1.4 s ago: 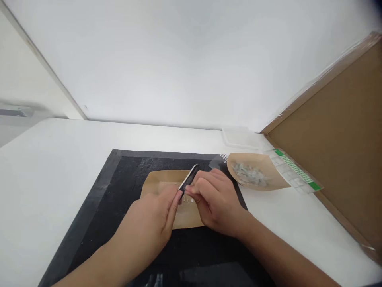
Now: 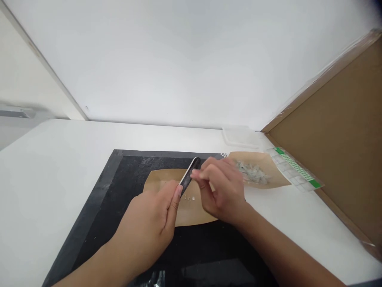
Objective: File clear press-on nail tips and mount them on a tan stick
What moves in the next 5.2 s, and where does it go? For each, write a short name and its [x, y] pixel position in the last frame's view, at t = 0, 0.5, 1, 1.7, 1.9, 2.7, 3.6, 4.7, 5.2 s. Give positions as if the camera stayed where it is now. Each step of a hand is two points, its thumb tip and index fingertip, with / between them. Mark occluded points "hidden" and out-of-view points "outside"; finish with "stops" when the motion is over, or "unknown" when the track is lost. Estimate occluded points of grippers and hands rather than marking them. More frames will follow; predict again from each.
left hand: [177, 189]/[173, 210] [179, 192]/[174, 211] [178, 191]/[173, 211] [183, 184]/[182, 208] [185, 187]/[190, 205] [179, 200]/[195, 191] [185, 192]/[182, 209] [182, 195]/[183, 216] [181, 195]/[179, 215]
right hand: [197, 175]/[206, 191] [197, 176]/[207, 191] [195, 177]/[204, 191] [197, 176]/[203, 185] [198, 176]/[203, 184] [199, 177]/[201, 181] [200, 174]/[202, 179] [193, 173]/[200, 186] [191, 177]/[199, 188]

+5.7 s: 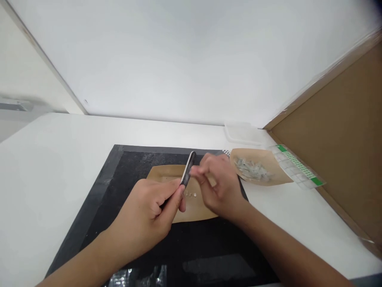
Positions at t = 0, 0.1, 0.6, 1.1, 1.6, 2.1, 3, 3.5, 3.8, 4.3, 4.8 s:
black curved nail file: [185, 179] [185, 178] [184, 176] [185, 176] [184, 174] [180, 171] [164, 163] [164, 164] [161, 162] [165, 166] [175, 173]
clear press-on nail tip: [190, 171] [190, 174] [190, 167] [192, 164] [187, 179] [197, 167] [193, 180] [190, 186] [190, 182] [197, 174] [196, 176]
left hand: [183, 190]/[180, 211] [182, 190]/[179, 211] [181, 188]/[178, 207] [181, 188]/[179, 207] [181, 187]/[177, 208] [180, 178]/[177, 198] [183, 186]/[190, 175] [185, 186]/[187, 189] [178, 182]/[179, 190] [178, 180]/[181, 188] [177, 180]/[173, 144]
right hand: [194, 172]/[202, 185] [193, 173]/[201, 185] [194, 170]/[201, 184] [195, 167]/[204, 182] [192, 177]/[201, 189] [199, 167]/[202, 173] [190, 184]/[197, 184] [189, 192]/[197, 190] [190, 187]/[196, 186] [197, 174]/[198, 174] [196, 177]/[197, 175]

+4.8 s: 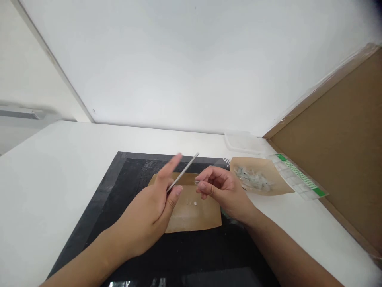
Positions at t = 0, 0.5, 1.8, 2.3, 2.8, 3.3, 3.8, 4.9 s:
black curved nail file: [176, 180] [181, 174] [186, 183] [184, 184] [181, 184] [183, 179] [185, 181] [181, 183]
clear press-on nail tip: [196, 183] [203, 175] [195, 180] [185, 187] [185, 185] [191, 178] [195, 174] [188, 179]
left hand: [178, 187]/[175, 152] [177, 183]/[184, 163] [181, 192]/[193, 184] [179, 191]/[191, 184] [180, 190]/[191, 189] [180, 188]/[189, 194] [183, 190]/[189, 205] [181, 191]/[192, 188]
right hand: [197, 184]/[197, 183] [203, 177]/[208, 175] [200, 182]/[197, 189] [192, 184]/[192, 193] [193, 181]/[193, 191] [196, 179]/[196, 188] [198, 176]/[198, 184] [194, 178]/[196, 187]

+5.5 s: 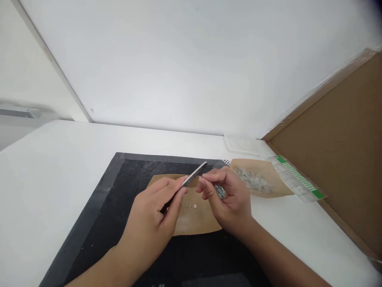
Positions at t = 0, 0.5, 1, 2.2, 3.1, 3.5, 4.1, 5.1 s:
black curved nail file: [186, 183] [186, 183] [183, 185] [180, 183] [184, 190] [183, 191] [182, 186] [183, 187]
clear press-on nail tip: [200, 177] [200, 176] [196, 180] [194, 182] [194, 178] [189, 188] [190, 182] [195, 181]
left hand: [183, 191]/[194, 179] [185, 191]/[195, 179] [180, 191]/[189, 175] [180, 190]/[187, 179] [183, 195]/[190, 205] [182, 194]/[185, 212] [182, 194]/[182, 215] [182, 193]/[190, 183]
right hand: [203, 181]/[204, 183] [201, 181]/[204, 181] [199, 185]/[201, 187] [199, 185]/[199, 188] [200, 180]/[203, 193] [197, 183]/[198, 195] [198, 184]/[199, 197] [200, 184]/[200, 185]

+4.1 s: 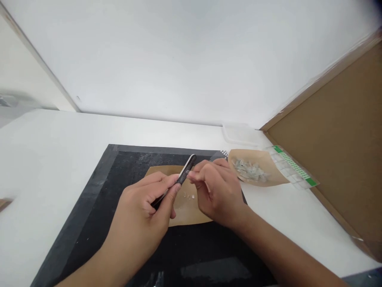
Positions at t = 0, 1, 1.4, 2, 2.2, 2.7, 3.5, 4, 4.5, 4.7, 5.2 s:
black curved nail file: [180, 179] [181, 179] [182, 179] [182, 179] [181, 179] [180, 190] [178, 189] [173, 187] [173, 183] [163, 169] [160, 169]
clear press-on nail tip: [188, 174] [193, 172] [194, 170] [192, 174] [190, 176] [210, 159] [209, 162] [204, 162] [226, 148] [226, 148] [202, 172]
brown paper sheet with clippings: [181, 197] [181, 197] [181, 197] [181, 197] [181, 197] [181, 197] [181, 197] [185, 198] [184, 191] [172, 170] [168, 166]
left hand: [180, 186]/[181, 207] [180, 185]/[189, 175] [179, 185]/[188, 175] [179, 185]/[188, 178] [180, 185]/[187, 177] [180, 194]/[188, 184] [180, 188]/[187, 186] [184, 212]/[187, 221] [182, 209]/[177, 218] [172, 189]/[171, 195] [169, 177]/[185, 174]
right hand: [197, 176]/[198, 189] [199, 176]/[199, 176] [200, 174]/[199, 176] [198, 174]/[198, 180] [195, 176]/[196, 181] [212, 163]/[220, 146] [211, 167]/[217, 152] [207, 165]/[202, 158] [221, 151]/[224, 144] [223, 151]/[226, 143] [197, 177]/[201, 166]

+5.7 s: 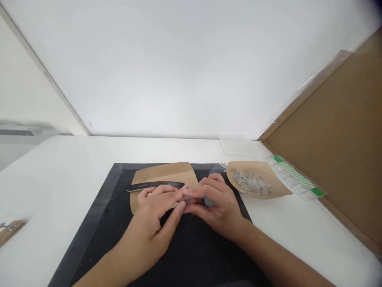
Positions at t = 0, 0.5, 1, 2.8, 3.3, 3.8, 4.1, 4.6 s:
clear press-on nail tip: [187, 199] [184, 200] [185, 202] [196, 194] [195, 194] [193, 195] [196, 191] [201, 185]
tan stick with metal nail holders: [5, 234] [5, 234] [5, 234] hidden outside outside outside [175, 235]
left hand: [181, 203]/[193, 194] [182, 201]/[186, 191] [184, 201]/[180, 190] unknown
right hand: [184, 202]/[185, 195] [180, 207]/[185, 193] [181, 209]/[185, 197] [193, 200]/[193, 187] [193, 201]/[193, 186] [192, 204]/[191, 188] [196, 199]/[197, 187] [200, 196]/[200, 179]

